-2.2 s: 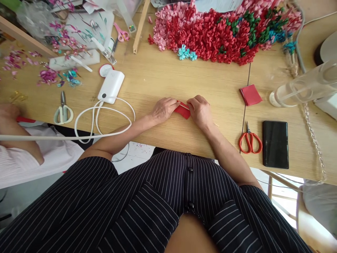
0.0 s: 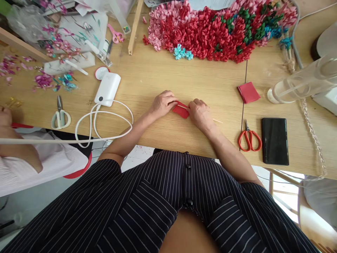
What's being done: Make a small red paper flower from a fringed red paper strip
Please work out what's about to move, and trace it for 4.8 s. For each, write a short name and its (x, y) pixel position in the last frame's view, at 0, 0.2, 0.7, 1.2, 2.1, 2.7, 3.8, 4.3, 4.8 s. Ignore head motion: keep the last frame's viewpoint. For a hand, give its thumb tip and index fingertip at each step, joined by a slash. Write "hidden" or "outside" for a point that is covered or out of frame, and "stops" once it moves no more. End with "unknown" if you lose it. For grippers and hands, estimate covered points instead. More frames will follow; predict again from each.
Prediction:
thin wooden skewer: (187, 109) (187, 108) (181, 110) (181, 112) (181, 112) (184, 113) (183, 111) stops
left hand: (176, 102)/(178, 101) (176, 101)/(178, 101) (170, 112)/(172, 113) (173, 114)/(174, 114) (173, 112)/(175, 112) (175, 109)/(174, 111) (176, 108)/(176, 111) (173, 106)/(176, 107) (176, 106)/(178, 108)
right hand: (189, 107)/(189, 109) (189, 107)/(189, 108) (184, 110)/(184, 112) (183, 111)/(182, 113) (184, 110)/(183, 114) (184, 107)/(182, 109) (180, 104)/(180, 105) (182, 108)/(181, 111) (181, 107)/(183, 112)

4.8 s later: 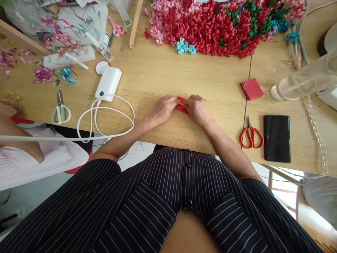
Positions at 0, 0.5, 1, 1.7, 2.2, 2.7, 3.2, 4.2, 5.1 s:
thin wooden skewer: (185, 105) (185, 105) (186, 104) (189, 104) stops
left hand: (178, 103)/(179, 104) (177, 104)/(180, 104) (178, 101)/(181, 102) (181, 102)/(183, 102) (183, 101)/(184, 100) (182, 103)/(184, 102) (183, 102)/(184, 103) (179, 97)/(183, 99) (179, 97)/(181, 95)
right hand: (183, 104)/(184, 109) (184, 102)/(184, 106) (188, 102)/(187, 106) (190, 98)/(188, 102) (193, 98)/(190, 100) (192, 98)/(189, 100) (192, 98)/(189, 100) (191, 100)/(190, 104) (196, 100)/(192, 102)

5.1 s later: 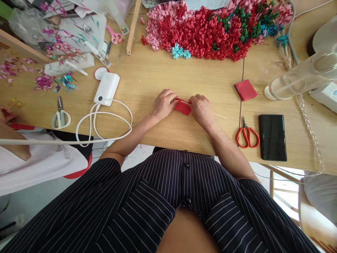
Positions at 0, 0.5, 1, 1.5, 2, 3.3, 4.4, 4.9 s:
thin wooden skewer: (187, 103) (181, 109) (181, 110) (181, 109) (182, 108) stops
left hand: (176, 99)/(177, 97) (174, 112)/(174, 112) (175, 111)/(176, 110) (175, 108)/(175, 109) (174, 107)/(173, 110) (178, 106)/(176, 110) (178, 106)/(177, 107) (175, 105)/(178, 104)
right hand: (192, 102)/(189, 104) (182, 108)/(183, 110) (183, 108)/(183, 111) (184, 107)/(183, 110) (183, 106)/(183, 109) (185, 106)/(184, 110) (181, 102)/(182, 104) (181, 104)/(182, 107)

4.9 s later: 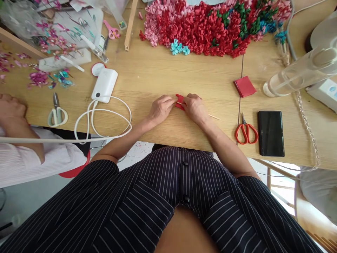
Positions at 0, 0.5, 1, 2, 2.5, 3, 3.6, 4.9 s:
right hand: (180, 101)/(182, 104) (182, 99)/(180, 101) (182, 98)/(181, 102) (183, 100)/(183, 104) (186, 99)/(184, 104) (187, 97)/(183, 100) (188, 96)/(185, 98) (189, 98)/(187, 101)

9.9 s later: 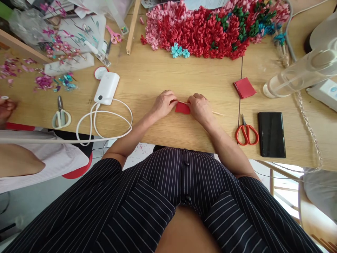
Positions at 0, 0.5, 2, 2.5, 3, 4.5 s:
thin wooden skewer: (187, 103) (187, 104) (189, 104) (189, 103) (183, 111) (184, 111)
left hand: (175, 101)/(177, 102) (175, 100)/(176, 103) (175, 103)/(180, 102) (171, 110)/(173, 111) (175, 115)/(177, 115) (176, 110)/(176, 113)
right hand: (191, 102)/(188, 103) (190, 101)/(188, 103) (189, 102)/(188, 104) (190, 101)/(188, 104) (185, 110)/(183, 112) (186, 110)/(183, 113)

